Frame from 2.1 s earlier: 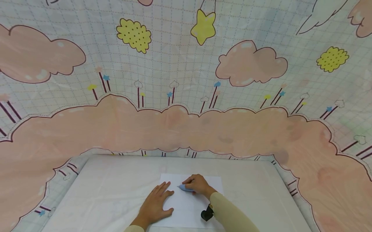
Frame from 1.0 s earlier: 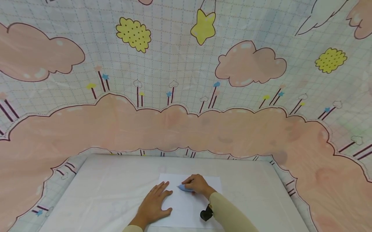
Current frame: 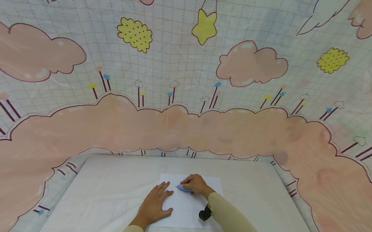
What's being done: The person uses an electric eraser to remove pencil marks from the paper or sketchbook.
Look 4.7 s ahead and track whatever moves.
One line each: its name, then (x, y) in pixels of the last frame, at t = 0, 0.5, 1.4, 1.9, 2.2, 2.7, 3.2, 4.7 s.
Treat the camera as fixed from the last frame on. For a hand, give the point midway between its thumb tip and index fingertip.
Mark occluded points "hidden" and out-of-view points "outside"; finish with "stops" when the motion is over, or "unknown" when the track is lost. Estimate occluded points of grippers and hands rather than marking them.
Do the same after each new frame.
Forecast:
light blue electric eraser: (184, 188) (190, 188) (189, 188) (187, 188) (190, 188) (189, 188) (194, 188) (190, 187)
right hand: (178, 186) (184, 186) (184, 185) (181, 185) (184, 186) (183, 186) (188, 186) (184, 185)

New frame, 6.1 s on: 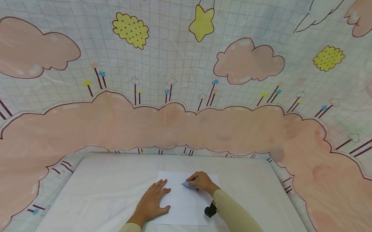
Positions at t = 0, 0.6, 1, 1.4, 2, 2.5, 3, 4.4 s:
light blue electric eraser: (189, 185) (186, 185) (193, 186) (196, 186) (217, 187) (224, 189) (234, 196) (234, 199)
right hand: (184, 183) (181, 183) (187, 184) (190, 184) (211, 186) (217, 187) (228, 193) (229, 197)

